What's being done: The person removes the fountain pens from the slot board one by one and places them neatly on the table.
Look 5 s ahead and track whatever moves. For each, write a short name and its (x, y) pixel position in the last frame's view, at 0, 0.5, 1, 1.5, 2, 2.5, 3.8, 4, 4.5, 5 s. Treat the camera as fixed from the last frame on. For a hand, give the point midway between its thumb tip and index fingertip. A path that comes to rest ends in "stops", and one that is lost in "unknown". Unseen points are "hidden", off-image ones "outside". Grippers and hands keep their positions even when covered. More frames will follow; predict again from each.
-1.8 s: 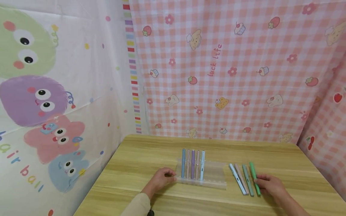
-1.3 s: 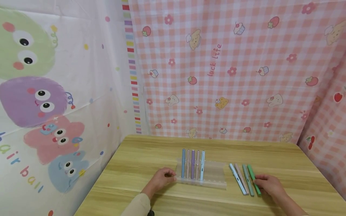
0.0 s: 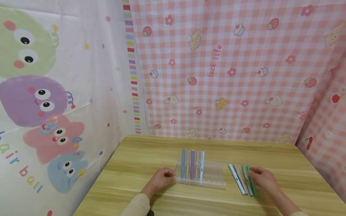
darker blue fountain pen: (183, 164) (183, 164) (183, 164) (183, 164) (183, 164) (183, 164) (181, 161) (179, 159) (165, 157) (159, 164)
left hand: (175, 175) (175, 175) (175, 171) (177, 163) (181, 161) (181, 162) (181, 161) (179, 158) (166, 156) (160, 164)
right hand: (245, 168) (226, 169) (221, 177) (221, 178) stops

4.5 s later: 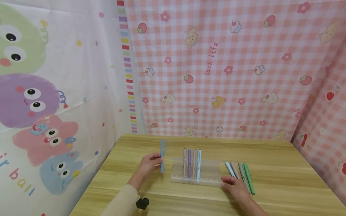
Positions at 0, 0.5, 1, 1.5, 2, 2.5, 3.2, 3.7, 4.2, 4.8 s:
darker blue fountain pen: (162, 157) (156, 164) (155, 170) (155, 170) (155, 170) (154, 172) (152, 175) stops
left hand: (163, 155) (157, 163) (158, 168) (158, 168) (159, 167) (160, 168) (160, 171) (158, 169) (161, 162) (175, 159)

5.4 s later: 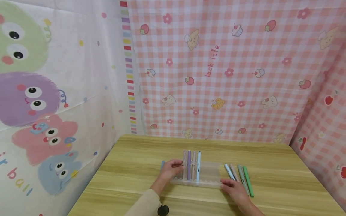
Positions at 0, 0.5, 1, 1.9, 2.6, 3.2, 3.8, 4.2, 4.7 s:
pale pink fountain pen: (184, 165) (185, 165) (176, 159) (155, 167) (152, 173) (153, 174) (153, 175) (155, 175) (156, 177)
left hand: (182, 163) (183, 162) (176, 154) (155, 161) (154, 167) (155, 169) (157, 169) (156, 168) (158, 159)

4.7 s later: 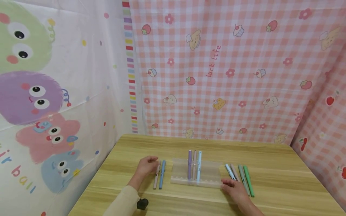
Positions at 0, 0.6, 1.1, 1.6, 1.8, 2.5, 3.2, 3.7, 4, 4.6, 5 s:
purple fountain pen: (190, 164) (190, 164) (190, 164) (190, 164) (190, 164) (190, 165) (185, 154) (172, 150) (166, 151) (157, 156) (149, 161)
left hand: (159, 158) (172, 158) (182, 161) (187, 162) (188, 163) (189, 163) (184, 150) (172, 145) (166, 146) (157, 150) (150, 156)

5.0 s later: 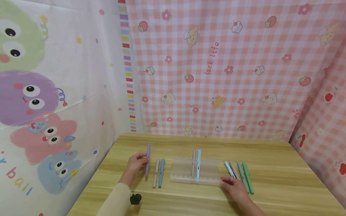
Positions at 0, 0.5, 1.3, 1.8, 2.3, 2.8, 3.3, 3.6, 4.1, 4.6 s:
purple fountain pen: (148, 160) (147, 167) (147, 173) (148, 175) stops
left hand: (149, 155) (149, 162) (150, 167) (152, 168) (151, 168) (150, 165) (156, 160) (163, 158) (176, 159) (184, 162)

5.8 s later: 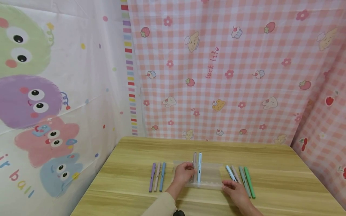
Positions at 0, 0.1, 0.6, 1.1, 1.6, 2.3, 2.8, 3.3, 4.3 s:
pale pink fountain pen: (195, 167) (195, 167) (194, 163) (186, 158) (170, 154) (155, 157) (148, 165) (146, 172) (147, 177)
left hand: (194, 166) (194, 166) (193, 160) (184, 154) (170, 149) (156, 153) (149, 161) (148, 167) (149, 171)

